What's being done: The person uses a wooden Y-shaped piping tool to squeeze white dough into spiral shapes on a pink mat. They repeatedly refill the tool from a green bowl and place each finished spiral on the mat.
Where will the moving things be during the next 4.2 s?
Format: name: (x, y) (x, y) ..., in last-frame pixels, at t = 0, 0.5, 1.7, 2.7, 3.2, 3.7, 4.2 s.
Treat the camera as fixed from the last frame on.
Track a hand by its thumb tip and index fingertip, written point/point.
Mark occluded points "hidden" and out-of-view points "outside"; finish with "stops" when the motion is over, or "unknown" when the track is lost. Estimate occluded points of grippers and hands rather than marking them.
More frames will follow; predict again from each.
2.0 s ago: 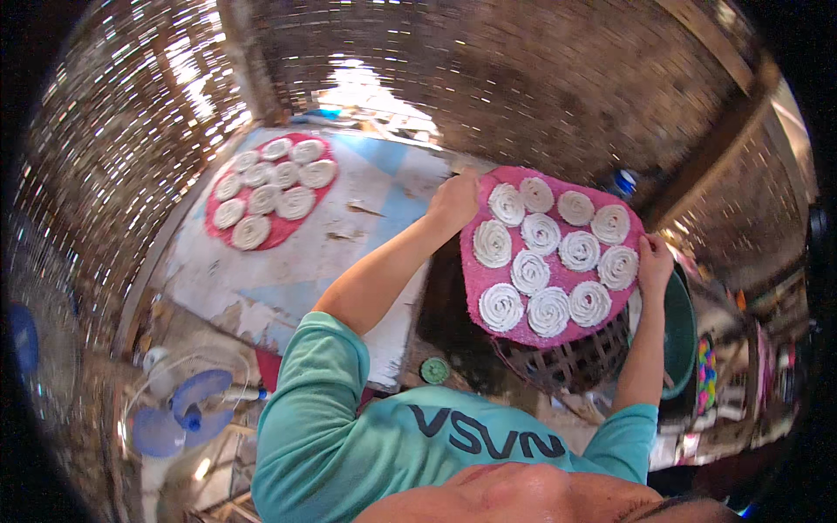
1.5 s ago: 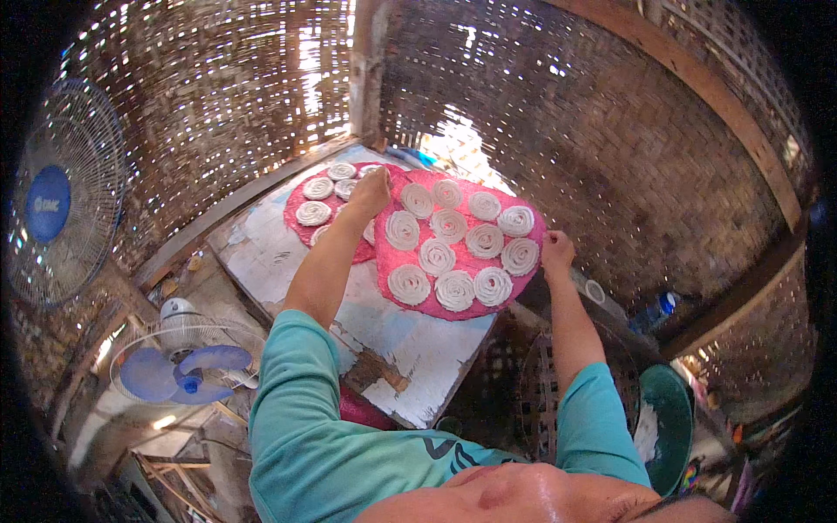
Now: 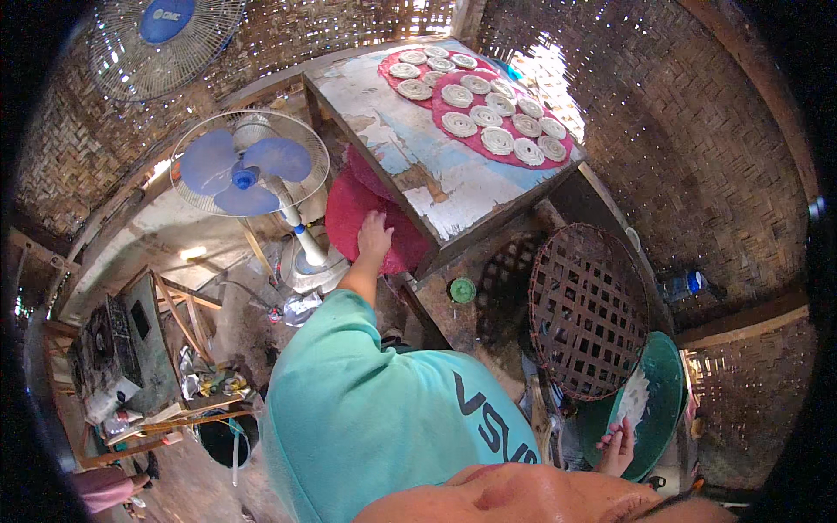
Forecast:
round pink mesh mat: (370, 229) (368, 223) (591, 306) (584, 310) stops
wooden press handle with orange nozzle barrel: hidden hidden hidden (523, 435) (636, 401) (625, 372) (636, 368)
wooden press handle with white plunger: hidden hidden hidden (534, 445) (659, 417) (649, 373) (655, 368)
left hand: (390, 229)/(376, 213) (339, 223)/(318, 220) (606, 317)/(624, 289) unknown
right hand: (618, 432)/(626, 418) (611, 428)/(618, 413) (611, 351)/(635, 346) (516, 474)/(545, 459) (627, 471)/(610, 430) (650, 398)/(616, 400) (653, 397)/(622, 406)

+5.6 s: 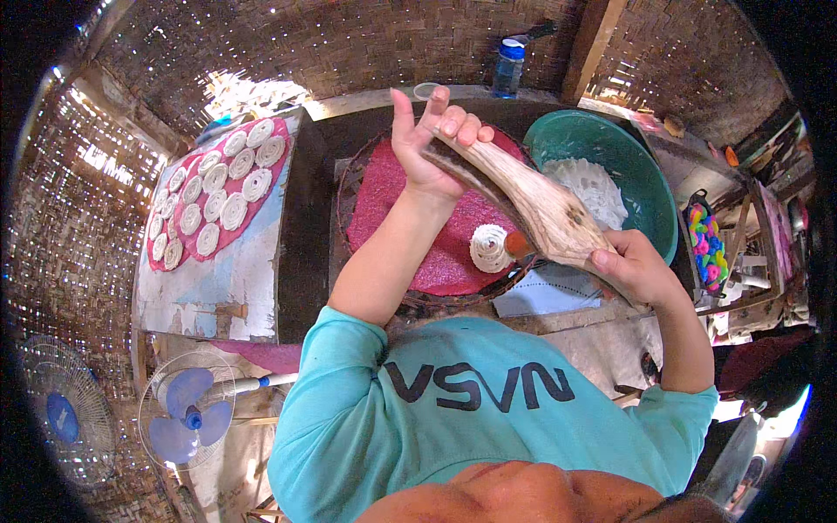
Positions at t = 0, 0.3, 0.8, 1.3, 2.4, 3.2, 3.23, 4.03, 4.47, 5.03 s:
wooden press handle with orange nozzle barrel: (526, 229) (528, 192) (533, 234) (552, 229) (553, 204) (574, 197) (586, 202) (583, 193) (467, 171) (374, 149)
wooden press handle with white plunger: (560, 220) (567, 187) (577, 229) (583, 230) (582, 202) (603, 194) (618, 199) (703, 207) (580, 240) (500, 288)
flat wooden spatula: (631, 251) (631, 251) (631, 251) (631, 251) (631, 251) (631, 251) (631, 251) (631, 251) (610, 239) (625, 218)
left hand: (385, 93)/(444, 91) (369, 24)/(441, 20) (381, 45)/(457, 43) (445, 66)/(515, 71) (504, 199)/(493, 222) (560, 203)/(552, 182) (567, 211)/(560, 190) (612, 204)/(611, 174) (496, 179)/(487, 180) (383, 192)/(378, 176)
right hand: (589, 253)/(585, 268) (597, 229)/(582, 236) (603, 268)/(581, 269) (604, 272)/(592, 272) (598, 241)/(588, 248) (607, 196)/(607, 177) (609, 183)/(616, 160) (731, 211)/(743, 203) (605, 245)/(606, 232) (619, 228)/(620, 227)

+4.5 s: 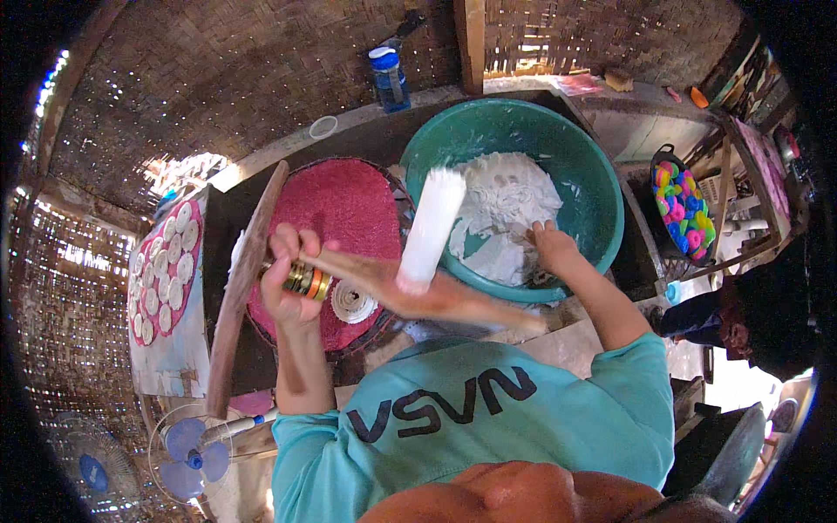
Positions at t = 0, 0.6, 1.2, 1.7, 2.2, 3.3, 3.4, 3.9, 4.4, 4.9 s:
wooden press handle with orange nozzle barrel: (249, 268) (181, 275) (209, 260) (413, 184) (500, 244) (509, 194) (506, 195) (519, 140) (505, 148) (484, 143)
wooden press handle with white plunger: (416, 290) (325, 357) (339, 321) (401, 312) (450, 304) (470, 267) (467, 269) (499, 228) (496, 233) (481, 234)
flat wooden spatula: (539, 239) (554, 211) (551, 235) (640, 189) (601, 228) (597, 220) (607, 222) (657, 106) (563, 138) (562, 145)
left hand: (279, 264)/(282, 261) (191, 308)/(192, 292) (227, 292)/(234, 256) (439, 209)/(437, 165) (503, 266)/(497, 229) (506, 208)/(492, 186) (505, 210)/(492, 188) (515, 160)/(509, 140) (488, 144)/(490, 134) (490, 139)/(495, 130)
right hand: (536, 247)/(536, 231) (549, 224)/(551, 222) (536, 248)/(541, 243) (665, 216)/(649, 201) (607, 240)/(612, 206) (599, 223)/(612, 207) (580, 224)/(584, 215) (674, 162)/(679, 153) (587, 167)/(605, 158) (576, 169)/(595, 163)

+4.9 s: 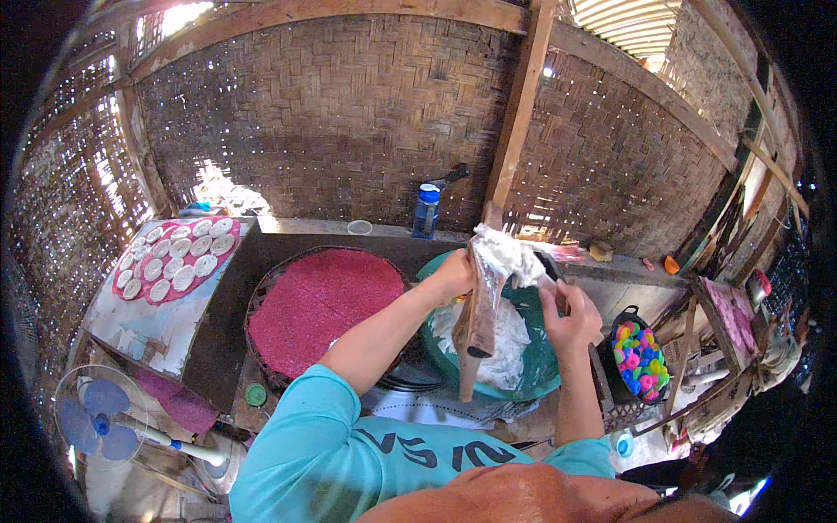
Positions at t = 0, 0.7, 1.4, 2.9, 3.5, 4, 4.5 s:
wooden press handle with orange nozzle barrel: (488, 272) (419, 235) (309, 310) (295, 325) (317, 320) (306, 314) (324, 312)
wooden press handle with white plunger: (468, 337) (454, 317) (436, 308) (352, 297) (344, 269) (332, 263) (352, 267)
flat wooden spatula: (540, 271) (541, 297) (518, 372) stops
left hand: (493, 269)/(497, 266) (440, 251)/(437, 249) (336, 321)/(351, 284) (276, 316)/(294, 253) (262, 256)/(271, 191) (252, 257)/(267, 179) (282, 249)/(279, 207)
right hand: (546, 292)/(559, 289) (549, 322)/(561, 315) (439, 332)/(420, 295) (369, 350)/(332, 346) (431, 290)/(360, 340) (414, 289)/(353, 338) (409, 276)/(364, 321)

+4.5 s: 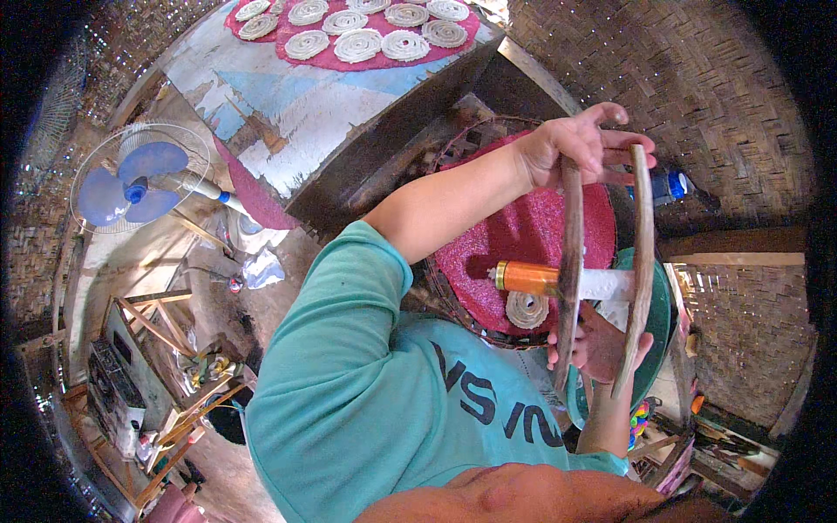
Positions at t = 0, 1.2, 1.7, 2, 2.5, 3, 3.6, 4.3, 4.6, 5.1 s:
wooden press handle with orange nozzle barrel: (566, 281) (554, 274) (569, 272) (551, 300) (541, 290) (563, 270) (581, 275) (591, 277) (595, 277) (551, 258)
wooden press handle with white plunger: (641, 285) (620, 301) (632, 313) (611, 336) (585, 323) (596, 311) (619, 312) (639, 313) (640, 313) (616, 278)
left hand: (588, 166)/(626, 112) (515, 84)/(570, 84) (486, 55)/(570, 58) (475, 114)/(546, 116) (529, 249)/(542, 237) (530, 239)/(509, 245) (511, 249)/(525, 225) (502, 251)/(517, 262) (499, 252)/(509, 263) (550, 27)/(655, 83)
right hand: (656, 334)/(577, 302) (612, 388)/(583, 302) (618, 392)/(599, 291) (599, 412)/(583, 314) (580, 401)/(569, 333) (580, 381)/(579, 315) (603, 384)/(586, 320) (621, 377)/(615, 295) (622, 378)/(610, 297) (612, 338)/(558, 285)

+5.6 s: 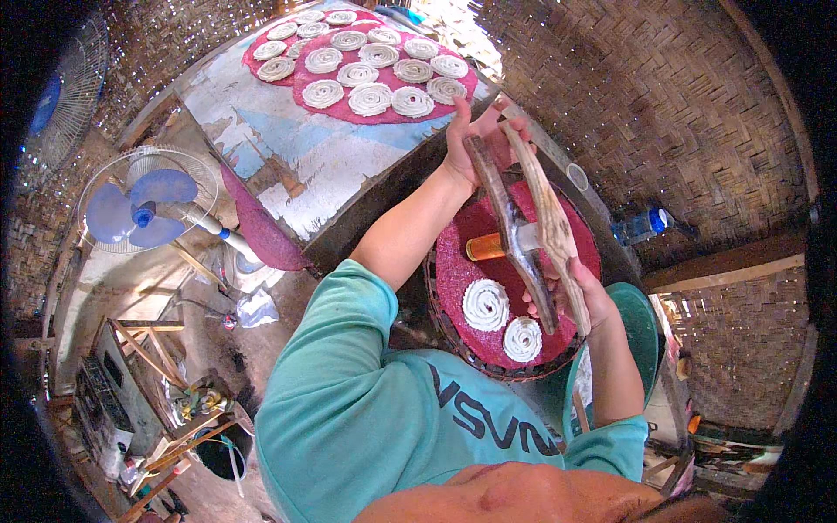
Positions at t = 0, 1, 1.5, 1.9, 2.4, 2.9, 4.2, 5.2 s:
wooden press handle with orange nozzle barrel: (513, 242) (525, 249) (526, 253) (541, 235) (538, 211) (568, 230) (584, 318) (631, 331)
wooden press handle with white plunger: (556, 235) (574, 260) (570, 262) (578, 254) (569, 232) (602, 238) (605, 320) (651, 348)
left hand: (447, 95)/(503, 103) (417, 79)/(500, 79) (416, 75)/(499, 76) (510, 109)/(553, 132) (508, 186)/(507, 218) (484, 211)/(461, 221) (592, 180)/(623, 211) (641, 164)/(672, 214)
right hand: (578, 258)/(531, 265) (590, 316)/(561, 295) (579, 319)/(556, 300) (579, 306)/(567, 288) (568, 281)/(556, 271) (599, 284)/(575, 276) (613, 347)/(582, 362) (637, 389)/(616, 392)

